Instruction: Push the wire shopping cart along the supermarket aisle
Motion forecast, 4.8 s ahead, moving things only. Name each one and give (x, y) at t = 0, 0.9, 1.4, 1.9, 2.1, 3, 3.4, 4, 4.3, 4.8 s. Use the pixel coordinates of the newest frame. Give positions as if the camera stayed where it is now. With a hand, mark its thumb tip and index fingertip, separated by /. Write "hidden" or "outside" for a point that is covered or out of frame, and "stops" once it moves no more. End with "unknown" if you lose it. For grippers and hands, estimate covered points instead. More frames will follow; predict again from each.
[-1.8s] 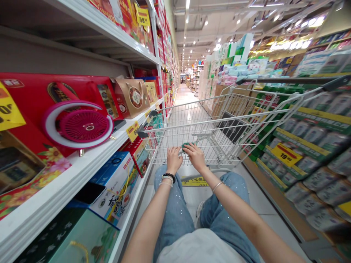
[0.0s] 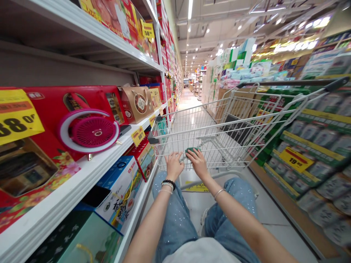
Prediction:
small green scouring pad: (190, 150) (191, 144) (191, 141) (190, 142) (189, 142) (185, 143) (186, 148) (184, 149) (183, 145) (180, 146)
left hand: (181, 163)/(182, 153) (180, 163)/(184, 154) (182, 164)/(185, 154) (169, 162)/(171, 152) (168, 162)/(171, 153) (169, 161)/(171, 151) (171, 159)/(172, 151) (171, 163)/(173, 152) (171, 163)/(173, 153) (169, 166)/(172, 154)
right hand: (194, 159)/(185, 154) (195, 153)/(187, 148) (196, 151)/(187, 145) (195, 151)/(186, 147) (194, 151)/(185, 147) (190, 151)/(181, 147) (190, 154)/(182, 151) (189, 155)/(181, 152) (187, 152)/(179, 149) (185, 153)/(176, 150)

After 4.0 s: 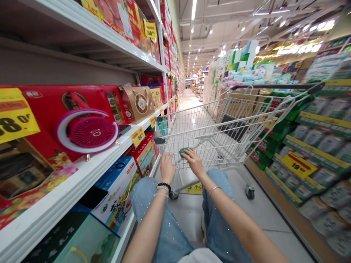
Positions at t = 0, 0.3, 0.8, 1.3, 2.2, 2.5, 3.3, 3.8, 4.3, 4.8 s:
small green scouring pad: (184, 151) (183, 148) (180, 148) (177, 150) (172, 151) (170, 156) (166, 153) (167, 152) (167, 152) (169, 145)
left hand: (170, 165)/(172, 154) (171, 166)/(173, 155) (169, 169)/(172, 157) (167, 170)/(172, 158) (158, 170)/(164, 159) (160, 171)/(164, 160) stops
right hand: (189, 158)/(181, 154) (187, 155)/(179, 152) (185, 156)/(176, 153) (181, 158)/(173, 155) (178, 159)/(169, 155) (175, 161)/(167, 160) (170, 162)/(163, 160) (171, 161)/(162, 157) (173, 160)/(164, 158) (172, 155)/(163, 150)

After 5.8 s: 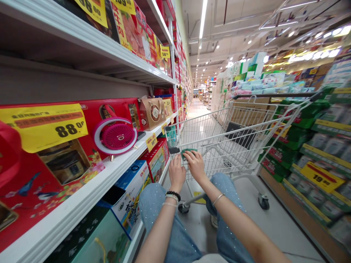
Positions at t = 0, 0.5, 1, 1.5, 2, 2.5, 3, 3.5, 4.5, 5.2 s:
small green scouring pad: (186, 151) (187, 150) (189, 148) (192, 149) (195, 146) (197, 145) (198, 144) (203, 142) (205, 143) (207, 142)
left hand: (179, 168)/(180, 156) (179, 165)/(181, 153) (180, 166)/(180, 152) (180, 166)/(180, 153) (185, 164)/(186, 151) (190, 156)/(192, 148) (189, 157)/(192, 148) stops
right hand: (190, 158)/(182, 153) (191, 155)/(183, 151) (194, 155)/(186, 150) (198, 154)/(189, 150) (201, 153)/(191, 148) (201, 151)/(193, 147) (204, 151)/(195, 147) (208, 149)/(199, 145) (213, 148)/(203, 145) (215, 148)/(205, 144)

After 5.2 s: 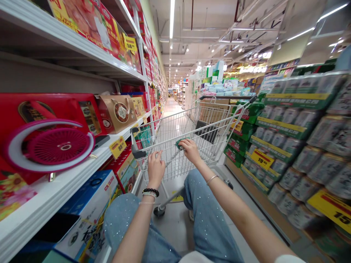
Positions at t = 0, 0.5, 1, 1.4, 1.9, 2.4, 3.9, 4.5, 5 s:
small green scouring pad: (179, 143) (182, 147) (187, 150) (185, 149) (182, 152) (177, 154) (170, 142) stops
left hand: (159, 161)/(162, 151) (158, 162)/(161, 151) (158, 165)/(159, 152) (156, 165)/(158, 151) (153, 162)/(155, 150) (148, 162)/(149, 150) (163, 154)/(164, 146) stops
right hand: (187, 148)/(177, 145) (191, 151)/(181, 147) (193, 153)/(183, 147) (190, 151)/(184, 150) (186, 152)/(181, 151) (183, 155)/(177, 154) (176, 148)/(169, 143) stops

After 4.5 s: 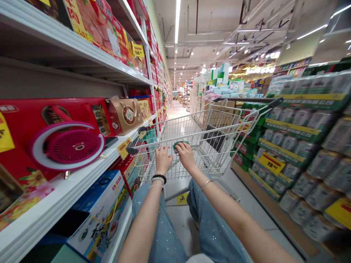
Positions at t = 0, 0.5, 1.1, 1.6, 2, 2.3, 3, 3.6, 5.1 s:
small green scouring pad: (178, 146) (177, 146) (182, 146) (182, 144) (184, 143) (188, 143) (192, 140) (194, 140) (200, 139)
left hand: (168, 156)/(170, 148) (168, 156)/(169, 148) (166, 157)/(169, 149) (167, 157)/(169, 149) (166, 157)/(168, 149) (166, 157)/(167, 149) (165, 157)/(167, 149) (163, 156)/(166, 149) (195, 149)/(196, 140)
right hand: (181, 149)/(174, 146) (182, 150)/(175, 146) (186, 151)/(179, 147) (189, 150)/(180, 146) (191, 149)/(183, 145) (194, 148)/(186, 145) (198, 146)/(189, 141) (202, 146)/(193, 140) (206, 144)/(198, 137)

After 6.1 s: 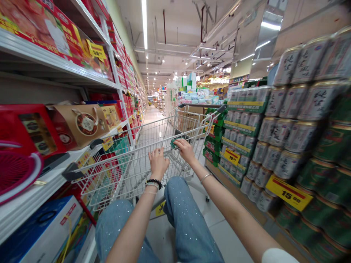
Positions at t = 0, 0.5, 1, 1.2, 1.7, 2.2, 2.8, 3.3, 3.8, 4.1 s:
small green scouring pad: (174, 145) (178, 143) (180, 144) (185, 142) (186, 140) (187, 142) (195, 145) (191, 148) (189, 150) (183, 142)
left hand: (165, 159)/(164, 149) (165, 160)/(164, 149) (165, 160)/(164, 149) (164, 160)/(164, 149) (164, 160)/(163, 149) (164, 159)/(163, 149) (177, 157)/(178, 143) (173, 158)/(172, 143) (169, 156)/(167, 145) (168, 156)/(167, 145)
right hand: (181, 150)/(172, 145) (185, 148)/(176, 142) (188, 148)/(179, 143) (189, 147)/(180, 141) (190, 146)/(182, 141) (193, 147)/(185, 141) (200, 146)/(194, 144) (198, 150)/(191, 147) (195, 154)/(188, 150) (190, 150)/(181, 142)

